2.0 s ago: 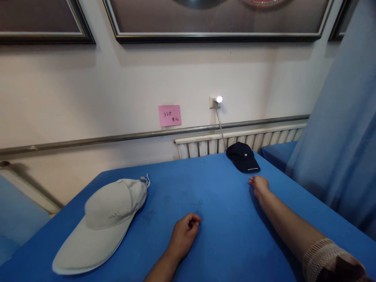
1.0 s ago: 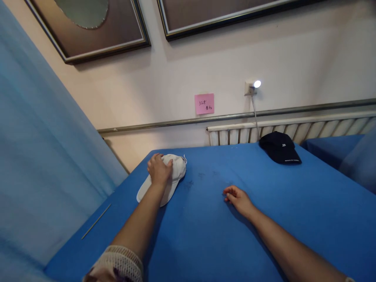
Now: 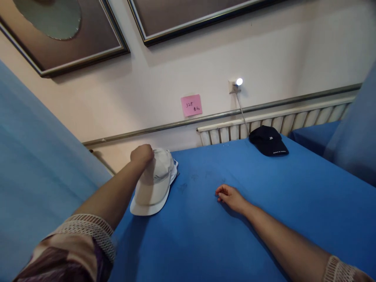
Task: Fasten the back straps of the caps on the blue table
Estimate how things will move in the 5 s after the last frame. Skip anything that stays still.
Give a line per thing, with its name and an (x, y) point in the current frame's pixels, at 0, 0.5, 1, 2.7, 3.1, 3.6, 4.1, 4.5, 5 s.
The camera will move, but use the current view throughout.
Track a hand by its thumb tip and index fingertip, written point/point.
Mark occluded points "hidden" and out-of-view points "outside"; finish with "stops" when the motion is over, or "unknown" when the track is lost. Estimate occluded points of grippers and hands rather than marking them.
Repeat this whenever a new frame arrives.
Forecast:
beige baseball cap: (155, 178) (194, 169) (226, 172) (219, 178) stops
left hand: (152, 153)/(150, 153) (187, 144)/(186, 146) (226, 169)/(223, 169) (202, 186)/(201, 181) (205, 180)/(204, 182) (198, 186)/(198, 187) (210, 225)/(218, 217) (213, 231)/(218, 225) (212, 225)/(215, 222)
right hand: (217, 195)/(216, 194) (228, 176)/(226, 178) (252, 165)/(248, 166) (237, 184)/(234, 180) (233, 186)/(231, 183) (224, 197)/(225, 196) (225, 198)/(224, 199) (229, 203)/(221, 199) (230, 206)/(226, 203)

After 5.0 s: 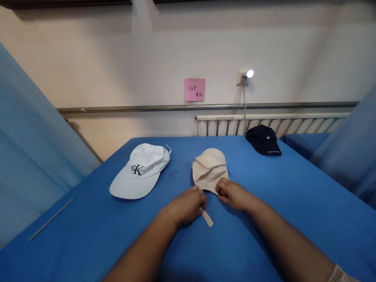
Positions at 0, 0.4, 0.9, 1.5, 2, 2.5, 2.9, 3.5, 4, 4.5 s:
left hand: (202, 214)/(205, 212) (204, 189)/(204, 190) (210, 183)/(208, 186) (212, 187)/(210, 191) (212, 188)/(211, 192) (211, 188)/(212, 192) (210, 189)/(212, 193) (209, 188)/(210, 191) (208, 190)/(209, 194) (211, 189)/(212, 192)
right hand: (222, 198)/(218, 194) (219, 188)/(219, 185) (216, 187)/(216, 183) (216, 188)/(215, 183) (218, 189)/(214, 186) (218, 190)/(215, 188) stops

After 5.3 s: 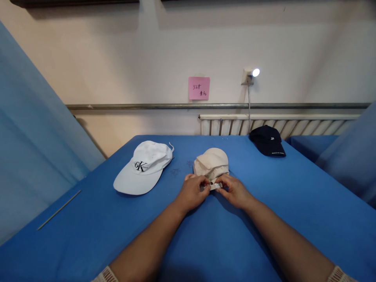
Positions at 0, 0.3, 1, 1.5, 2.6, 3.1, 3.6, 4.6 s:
left hand: (210, 187)/(210, 187) (211, 187)/(212, 188) (215, 193)/(214, 185) (213, 188)/(211, 187) (212, 190)/(211, 187) (210, 188)/(209, 184) (213, 186)/(213, 183) (210, 184)/(211, 182)
right hand: (218, 189)/(215, 186) (218, 189)/(215, 186) (217, 191)/(213, 185) (228, 176)/(224, 174) (221, 185)/(221, 186) (226, 176)/(226, 182) (216, 186)/(217, 183) (217, 187)/(214, 178)

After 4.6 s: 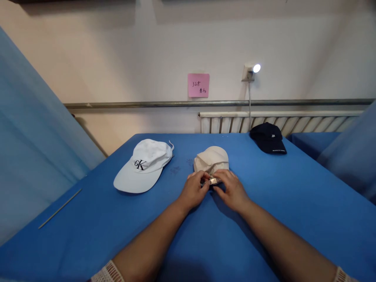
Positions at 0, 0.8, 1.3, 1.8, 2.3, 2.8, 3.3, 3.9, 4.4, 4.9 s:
right hand: (216, 185)/(213, 176) (215, 186)/(212, 183) (217, 185)/(214, 182) (218, 188)/(215, 185) (217, 188)/(215, 184) (216, 187)/(216, 186) (214, 182)/(213, 187) (215, 179)/(217, 181) (212, 180)/(217, 186) (212, 180)/(217, 187)

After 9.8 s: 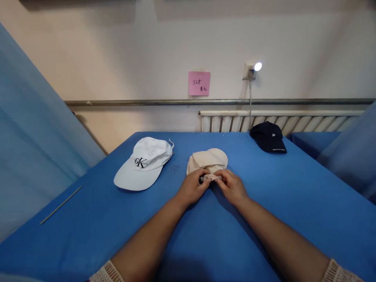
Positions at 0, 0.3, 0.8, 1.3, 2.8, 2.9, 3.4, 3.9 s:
left hand: (211, 180)/(212, 176) (212, 181)/(212, 178) (212, 185)/(212, 181) (210, 181)/(211, 182) stops
right hand: (217, 179)/(215, 177) (215, 179)/(215, 181) (215, 178)/(216, 182) (214, 180)/(216, 181) (214, 186)/(217, 185) stops

